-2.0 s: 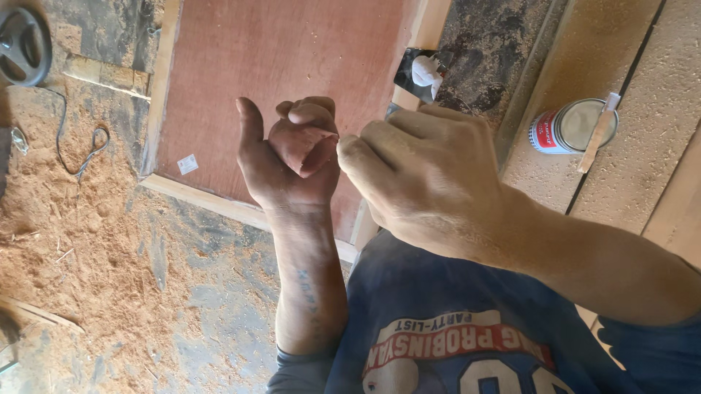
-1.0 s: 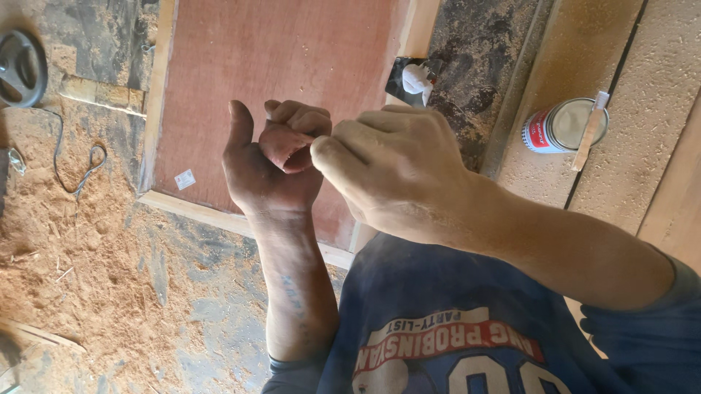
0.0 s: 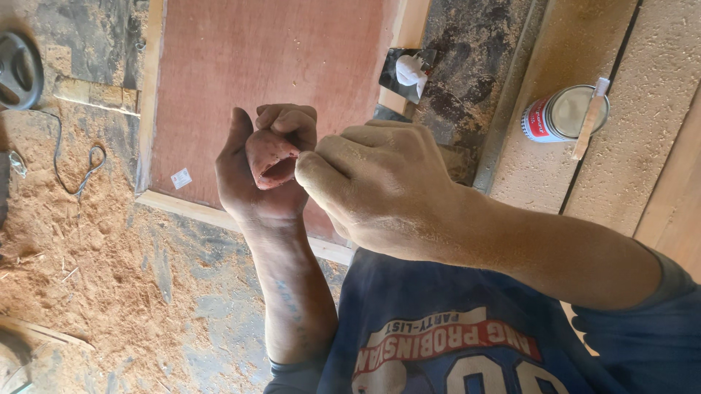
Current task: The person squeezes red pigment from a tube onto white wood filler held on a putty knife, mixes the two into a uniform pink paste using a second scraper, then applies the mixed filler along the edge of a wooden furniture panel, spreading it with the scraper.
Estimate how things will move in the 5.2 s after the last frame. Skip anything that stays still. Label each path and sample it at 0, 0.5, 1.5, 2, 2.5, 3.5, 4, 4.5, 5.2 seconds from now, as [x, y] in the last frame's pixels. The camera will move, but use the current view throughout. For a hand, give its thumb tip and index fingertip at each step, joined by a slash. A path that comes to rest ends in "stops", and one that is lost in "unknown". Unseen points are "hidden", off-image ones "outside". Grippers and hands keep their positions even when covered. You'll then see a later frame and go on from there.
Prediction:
short red cut tube piece: [272, 159] [265, 158] [266, 160] [303, 168] [357, 159] [446, 89] [440, 25] [440, 25] hidden
thin red-stained stick: hidden hidden [287, 180] [341, 161] [481, 91] [656, 125] [457, 39] [445, 49] [437, 91]
metal putty blade with white filler: [404, 73] [404, 73] [404, 73] [404, 73] [404, 73] [404, 73] outside [389, 7] [227, 122]
left hand: [232, 110]/[257, 114] [215, 115]/[249, 120] [200, 128]/[233, 129] [249, 137]/[266, 143] [329, 148]/[326, 149] [486, 61]/[475, 57] [392, 65]/[377, 26] [397, 112]/[379, 47] [333, 150]/[341, 132]
right hand: [319, 177]/[327, 177] [285, 180]/[298, 180] [328, 187]/[330, 188] [391, 153]/[375, 156] [519, 113]/[501, 104] [668, 131]/[649, 130] [472, 34]/[453, 40] [446, 43]/[434, 52] [450, 102]/[442, 104]

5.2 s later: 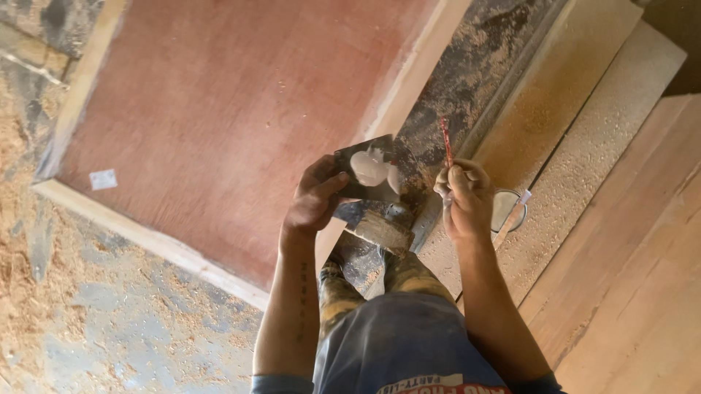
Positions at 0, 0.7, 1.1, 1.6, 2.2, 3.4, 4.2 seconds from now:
thin red-stained stick: [447, 144] [301, 182] [160, 202] [85, 270] [37, 296] outside outside
metal putty blade with white filler: [368, 170] [264, 182] [201, 176] [106, 183] [67, 209] [29, 243] [69, 246]
left hand: [349, 170]/[357, 155] [143, 235]/[181, 194] [43, 229]/[79, 202] outside outside outside outside
right hand: [456, 157]/[448, 156] [303, 243]/[312, 225] [183, 273]/[167, 258] [104, 334]/[80, 324] [65, 365]/[35, 349] outside outside

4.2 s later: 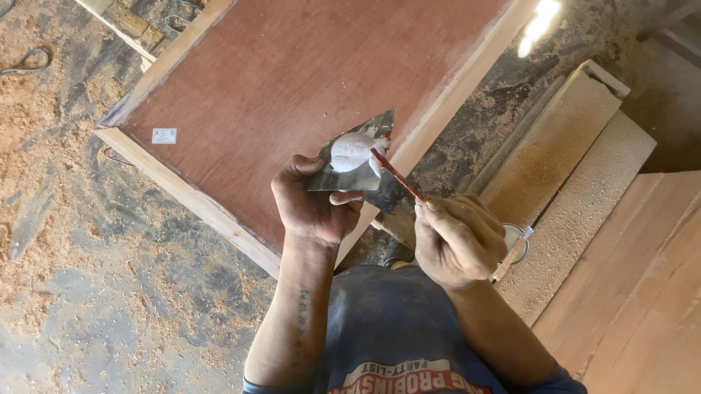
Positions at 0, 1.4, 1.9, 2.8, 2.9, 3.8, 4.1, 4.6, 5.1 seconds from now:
thin red-stained stick: [396, 175] [411, 187] [408, 183] [435, 164] stops
metal putty blade with white filler: [354, 156] [362, 171] [371, 178] [387, 191] [388, 190] [516, 225] [522, 243] [523, 249] [493, 269]
left hand: [313, 159]/[352, 138] [323, 173]/[367, 153] [332, 179]/[368, 162] [363, 220]/[368, 181] [371, 225]/[364, 182] [392, 296]/[374, 283] [390, 258]/[365, 246] [364, 255]/[347, 250] [370, 248]/[362, 247]
right hand: [425, 207]/[429, 203] [431, 231]/[437, 223] [423, 235]/[431, 228] [406, 261]/[405, 235] [408, 249]/[408, 225] [521, 257]/[518, 252] [532, 272]/[530, 273] [539, 280]/[531, 275] [505, 300]/[500, 290]

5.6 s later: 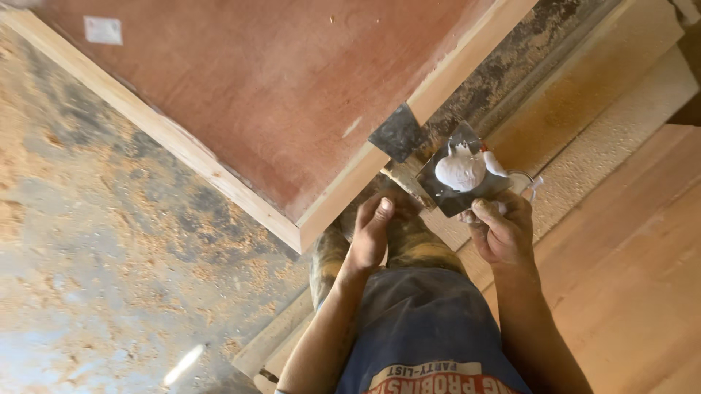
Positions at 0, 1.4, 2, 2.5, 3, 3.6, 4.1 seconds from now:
thin red-stained stick: [456, 71] [456, 71] [456, 71] [456, 71] [461, 73] [682, 71] outside
metal putty blade with white filler: [462, 172] [402, 80] [533, 55] [475, 91] [452, 85] outside outside
left hand: [390, 198]/[411, 202] [345, 41]/[391, 50] [476, 2]/[519, 22] [446, 45]/[458, 74] [435, 47]/[441, 79] outside outside
right hand: [479, 204]/[476, 192] [522, 244]/[501, 249] [581, 59]/[576, 67] [504, 32]/[502, 35] [502, 34]/[502, 34] outside outside

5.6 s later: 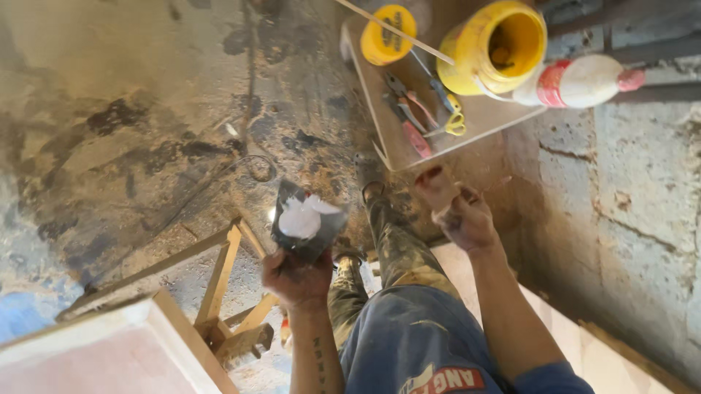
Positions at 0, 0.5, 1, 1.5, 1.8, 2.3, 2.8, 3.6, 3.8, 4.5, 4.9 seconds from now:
thin red-stained stick: hidden [369, 273] [225, 314] [194, 373] outside outside outside outside outside outside outside
metal putty blade with white filler: [303, 222] outside outside outside outside outside outside outside outside outside outside
long red cut-open pigment tube: [436, 188] [297, 389] outside outside outside outside outside outside outside outside outside
left hand: [276, 251]/[286, 209] outside/[132, 366] outside outside outside outside outside outside outside outside outside
right hand: [452, 184]/[450, 181] outside/[280, 360] outside outside outside outside outside outside outside outside outside

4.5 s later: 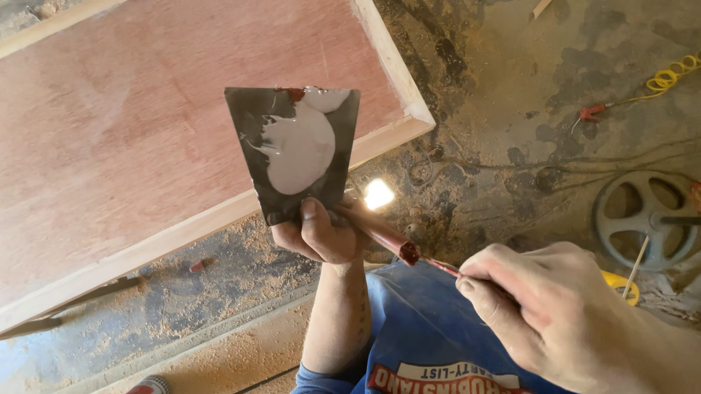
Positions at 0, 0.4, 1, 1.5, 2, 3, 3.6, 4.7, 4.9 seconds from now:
thin red-stained stick: [441, 266] [435, 267] [485, 238] [488, 193] [462, 194] [432, 165] [454, 177] [507, 331] [472, 331]
metal putty blade with white filler: [295, 148] [294, 144] [353, 130] [431, 205] [402, 186] [393, 169] [374, 160] [314, 131] [270, 169]
long red cut-open pigment tube: [381, 232] [380, 228] [370, 245] [331, 281] [306, 258] [302, 229] [291, 231] [360, 268] [352, 285]
left hand: [307, 211]/[291, 199] [309, 204]/[286, 178] [356, 181]/[333, 172] [366, 209]/[404, 183] [342, 191]/[389, 169] [346, 177]/[382, 158] [325, 171]/[361, 146] [317, 208]/[294, 203] [270, 241]/[244, 212]
right hand: [458, 286]/[469, 283] [469, 277]/[467, 283] [530, 263]/[519, 257] [517, 207]/[540, 206] [471, 213]/[492, 212] [446, 196]/[470, 191] [469, 201]/[489, 202] [562, 333]/[588, 323] [542, 360]/[543, 348]

